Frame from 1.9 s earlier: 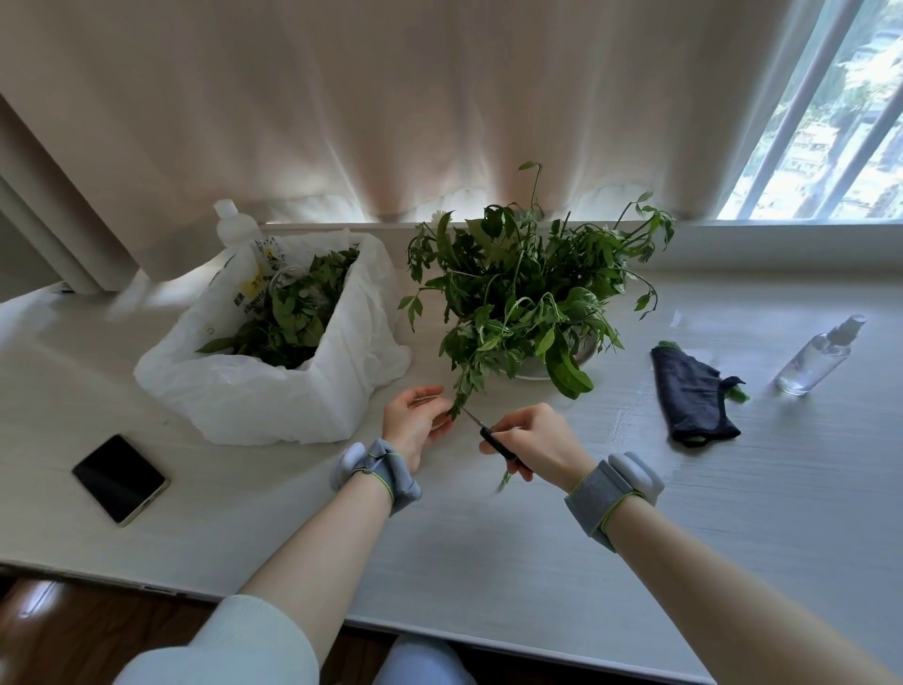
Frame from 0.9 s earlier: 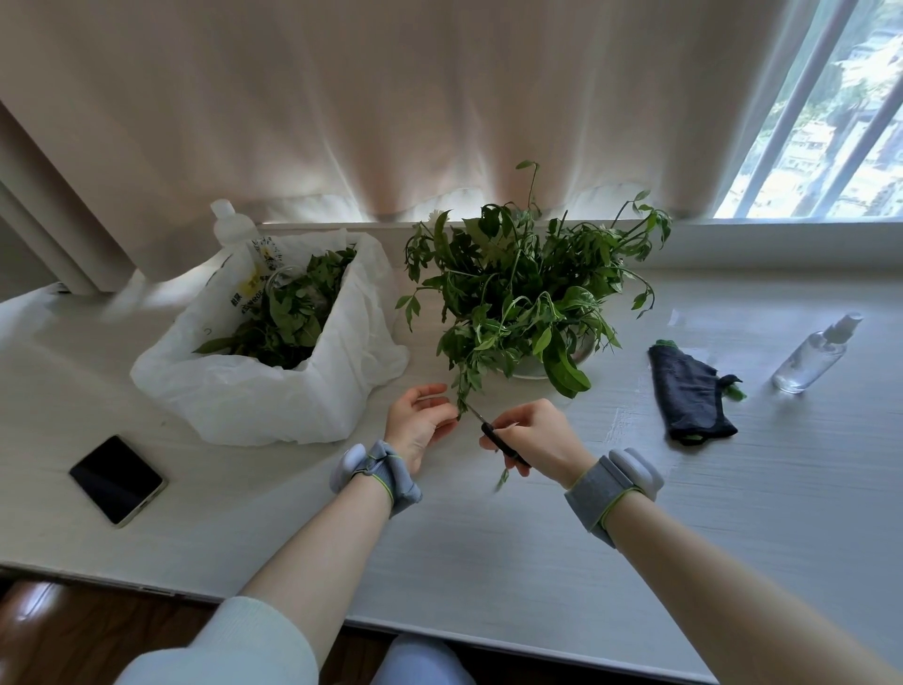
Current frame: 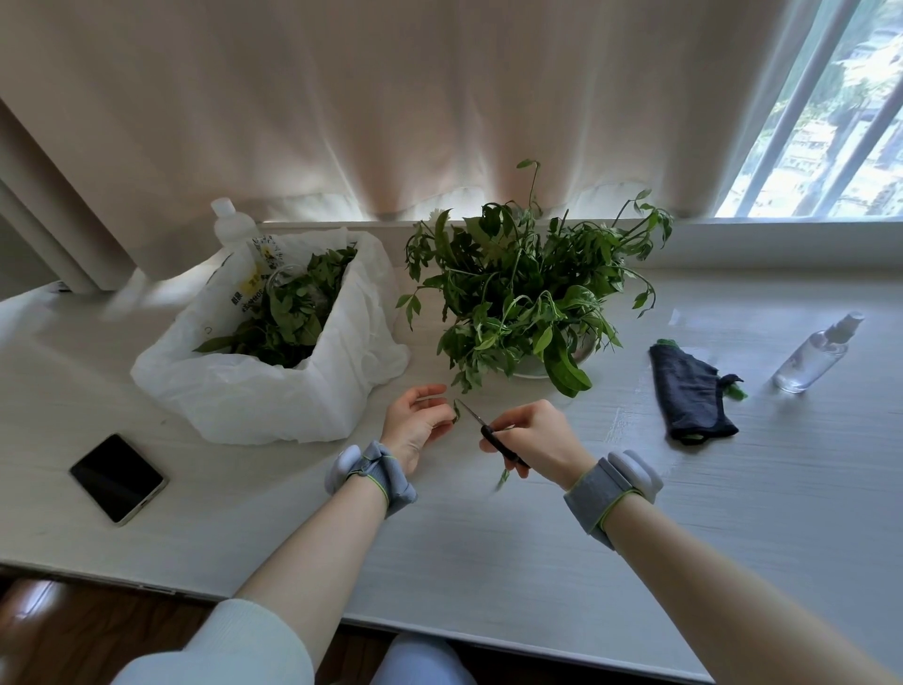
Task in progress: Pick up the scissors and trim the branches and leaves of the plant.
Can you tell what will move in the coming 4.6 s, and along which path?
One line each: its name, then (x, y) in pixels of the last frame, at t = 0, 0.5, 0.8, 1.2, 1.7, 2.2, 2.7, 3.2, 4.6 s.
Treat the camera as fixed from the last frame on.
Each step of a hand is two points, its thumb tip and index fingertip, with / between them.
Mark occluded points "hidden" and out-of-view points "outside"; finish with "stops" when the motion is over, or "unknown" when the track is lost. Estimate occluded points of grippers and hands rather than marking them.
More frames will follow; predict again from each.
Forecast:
black-handled scissors: (490, 435) (499, 431) (506, 432) (526, 415) (542, 411) (555, 410) (561, 412) (553, 417) (560, 431)
small green leaf cutting: (456, 411) (459, 426) (468, 433) hidden hidden hidden hidden hidden hidden
left hand: (451, 413)/(447, 390) (462, 419)/(452, 399) (460, 411)/(455, 406) (468, 422)/(484, 398) (500, 409)/(518, 362) (514, 420)/(535, 370) (530, 420)/(550, 373) (520, 443)/(540, 430) (499, 402)/(503, 400)
right hand: (485, 438)/(481, 444) (498, 432)/(493, 444) (506, 435)/(504, 447) (530, 418)/(526, 431) (548, 414)/(543, 424) (558, 417)/(558, 424) (565, 422)/(562, 428) (555, 422)/(554, 428) (548, 436)/(548, 446)

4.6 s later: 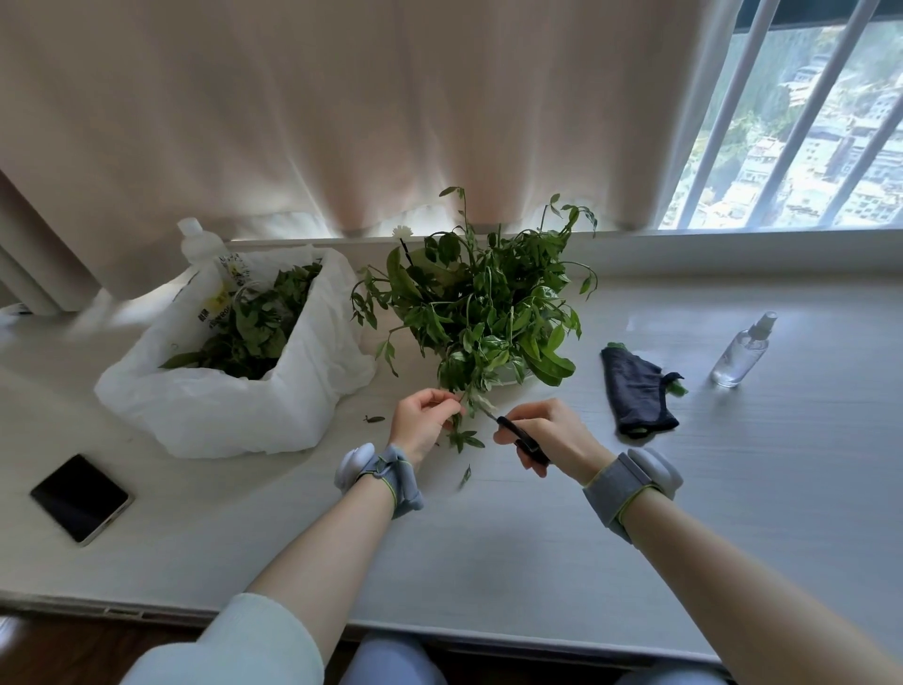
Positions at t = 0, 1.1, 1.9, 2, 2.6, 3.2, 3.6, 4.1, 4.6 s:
black-handled scissors: (511, 428) (502, 428) (514, 420) (516, 419) (521, 427) (526, 437) (519, 429) (519, 412) (529, 382)
leafy potted plant: (484, 306) (484, 306) (484, 306) (487, 305) (487, 306) (503, 307) (502, 305) (508, 307) (515, 305)
small leafy sprig: (457, 414) (445, 431) (466, 465) stops
left hand: (458, 405)/(460, 403) (457, 412)/(458, 411) (445, 419)/(454, 396) (446, 421)/(454, 396) (454, 421)/(470, 383) (496, 419)/(513, 375) (475, 416)/(485, 368) (478, 423)/(491, 379) (463, 413)/(469, 414)
right hand: (501, 434)/(499, 442) (492, 435)/(492, 439) (518, 424)/(517, 436) (521, 425)/(519, 436) (527, 432)/(525, 442) (528, 442)/(530, 454) (522, 432)/(520, 439) (521, 418)/(518, 419) (524, 387)/(520, 384)

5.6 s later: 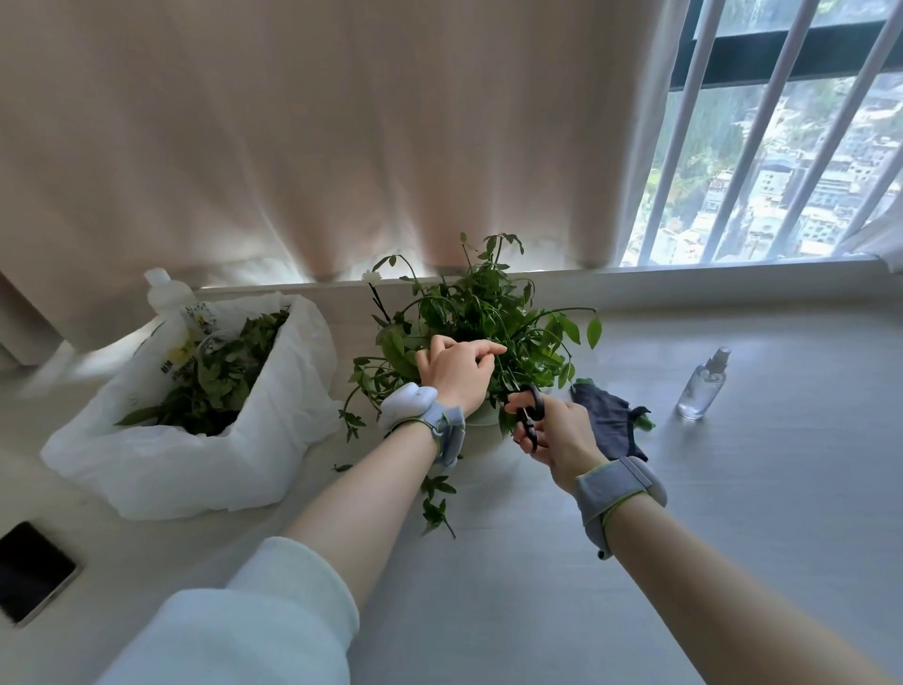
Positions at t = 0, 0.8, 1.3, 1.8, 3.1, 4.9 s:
black-handled scissors: (526, 408) (524, 402) (521, 403) (518, 402) (513, 405) (508, 421)
left hand: (486, 346)/(505, 342) (491, 351)/(491, 356) (492, 349)/(496, 344) (491, 350)/(495, 345) (468, 348)/(469, 335) (447, 450)/(464, 414)
right hand: (513, 406)/(507, 409) (510, 403)/(503, 409) (509, 406)/(502, 411) (505, 407)/(499, 411) (500, 418)/(495, 418) (504, 424)/(500, 411)

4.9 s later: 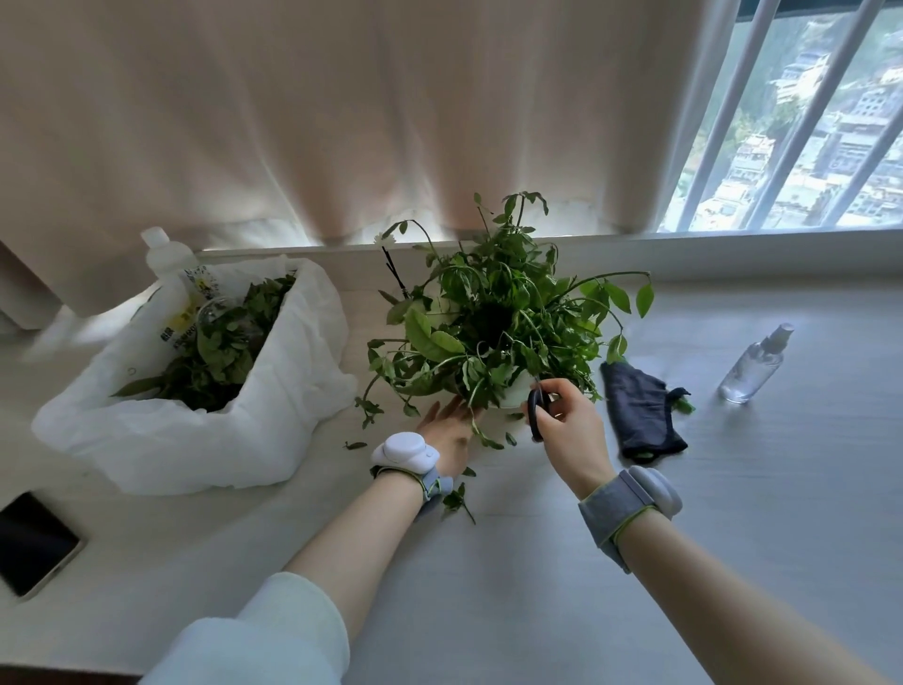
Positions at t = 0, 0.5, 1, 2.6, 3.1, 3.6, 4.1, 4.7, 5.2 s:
black-handled scissors: (536, 403) (547, 398) (541, 397) (530, 361) (510, 350) (493, 339) (494, 341) (491, 381) (489, 395)
left hand: (466, 430)/(485, 392) (484, 439)/(513, 400) (507, 460)/(513, 408) (437, 446)/(451, 415) (397, 365)/(398, 366) (458, 310)/(457, 308) (433, 282)/(453, 293) (428, 367)/(423, 337) (422, 366)/(417, 361)
right hand: (532, 406)/(528, 391) (543, 401)/(538, 390) (535, 404)/(534, 398) (523, 371)/(522, 366) (500, 351)/(498, 350) (485, 344)/(483, 344) (483, 346)/(481, 346) (476, 385)/(471, 391) (470, 395)/(471, 408)

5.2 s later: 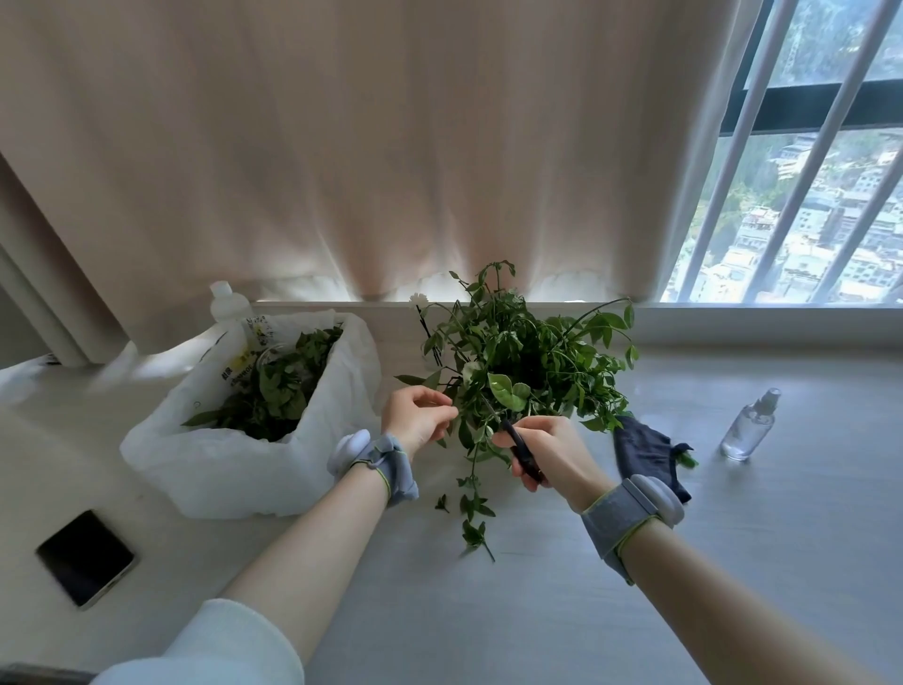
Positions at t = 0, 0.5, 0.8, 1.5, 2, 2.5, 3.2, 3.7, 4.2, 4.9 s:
black-handled scissors: (515, 438) (514, 440) (506, 440) (495, 427) (491, 425) (501, 414) (500, 389) (505, 394) (540, 388) (549, 370)
left hand: (455, 410)/(451, 405) (469, 400)/(467, 404) (453, 400)/(456, 402) (457, 403)/(460, 404) (451, 405)/(452, 414) (470, 435)/(457, 430) (437, 453)/(435, 448) unknown
right hand: (498, 437)/(498, 448) (501, 434)/(495, 446) (491, 434)/(484, 446) (478, 426)/(475, 437) (483, 432)/(476, 435) (488, 417)/(482, 422) (493, 394)/(493, 390) (501, 400)/(499, 396) (534, 394)/(533, 395) (541, 371)/(545, 368)

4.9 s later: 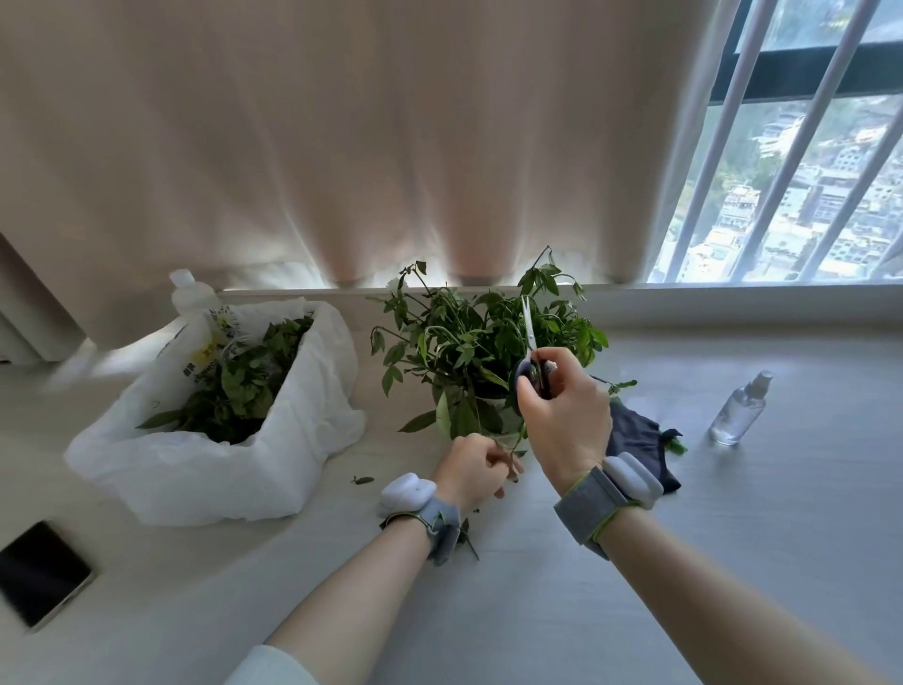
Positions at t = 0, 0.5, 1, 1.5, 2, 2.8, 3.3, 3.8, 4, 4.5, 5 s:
black-handled scissors: (532, 360) (512, 370) (500, 381) (501, 387) (508, 379) (480, 379) (491, 388) (499, 379) (497, 387) (500, 389) (489, 389)
leafy potted plant: (497, 357) (497, 357) (497, 357) (490, 353) (499, 360) (518, 362) stops
left hand: (498, 460)/(517, 477) (453, 416)/(481, 408) (400, 417)/(420, 389) (433, 442)/(448, 411) (448, 466)/(470, 433) (434, 414)/(445, 428) (456, 360)/(456, 354) (467, 344)/(454, 350) (459, 356)/(451, 352) (458, 366)/(452, 355) (450, 363)/(455, 365)
right hand: (523, 362)/(528, 357) (502, 377)/(503, 377) (493, 385)/(493, 381) (491, 391)/(494, 387) (495, 382)/(501, 378) (472, 379)/(473, 379) (483, 372)/(476, 379) (489, 368)/(482, 373) (486, 377)/(481, 382) (492, 383)/(485, 390) (482, 380)/(471, 385)

